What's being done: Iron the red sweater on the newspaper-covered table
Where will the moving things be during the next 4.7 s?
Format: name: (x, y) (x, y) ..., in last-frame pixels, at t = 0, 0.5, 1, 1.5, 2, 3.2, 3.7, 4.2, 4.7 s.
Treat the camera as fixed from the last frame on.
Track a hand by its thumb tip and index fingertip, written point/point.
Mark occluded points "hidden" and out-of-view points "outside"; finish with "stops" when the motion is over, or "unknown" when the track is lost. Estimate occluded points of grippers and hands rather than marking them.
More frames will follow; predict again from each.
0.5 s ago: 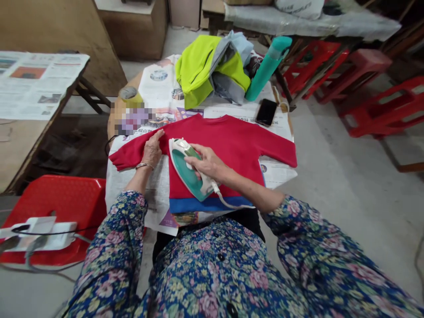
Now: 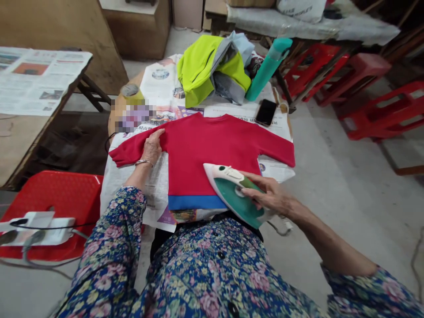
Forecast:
green and white iron: (236, 193) (255, 178) (252, 145) (260, 172) (260, 150) (252, 138) (260, 192) (217, 172) (245, 185)
left hand: (159, 139)/(165, 130) (202, 149)/(206, 138) (229, 171)/(227, 146) (228, 164)/(228, 147) (229, 179)/(233, 158) (237, 207)/(249, 203) (213, 193)/(215, 191) (207, 192)/(210, 195) (211, 191)/(213, 182)
right hand: (237, 191)/(229, 174) (255, 168)/(248, 158) (247, 131)/(250, 132) (257, 161)/(255, 154) (256, 137)/(257, 136) (246, 127)/(248, 126) (258, 187)/(246, 170) (212, 171)/(202, 154) (248, 185)/(235, 168)

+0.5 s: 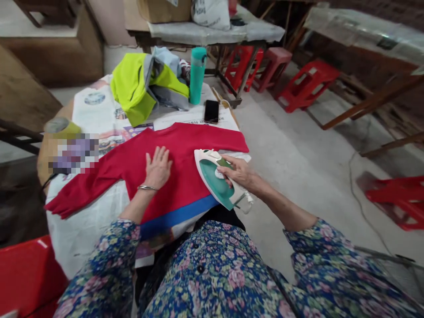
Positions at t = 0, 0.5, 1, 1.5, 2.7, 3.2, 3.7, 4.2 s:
green and white iron: (218, 177) (207, 148) (221, 170) (215, 150) (205, 142) (225, 188) (181, 185) (211, 187)
left hand: (166, 164)/(167, 152) (199, 176)/(189, 153) (195, 170)/(191, 154) (201, 184)/(199, 163) (215, 208)/(225, 199) (189, 204)/(191, 201) (182, 206)/(186, 207) (187, 203)/(186, 193)
right hand: (214, 168)/(208, 160) (198, 137)/(201, 137) (214, 161)/(211, 155) (208, 140)/(208, 139) (196, 133)/(198, 132) (221, 186)/(209, 172) (175, 186)/(161, 172) (212, 187)/(199, 174)

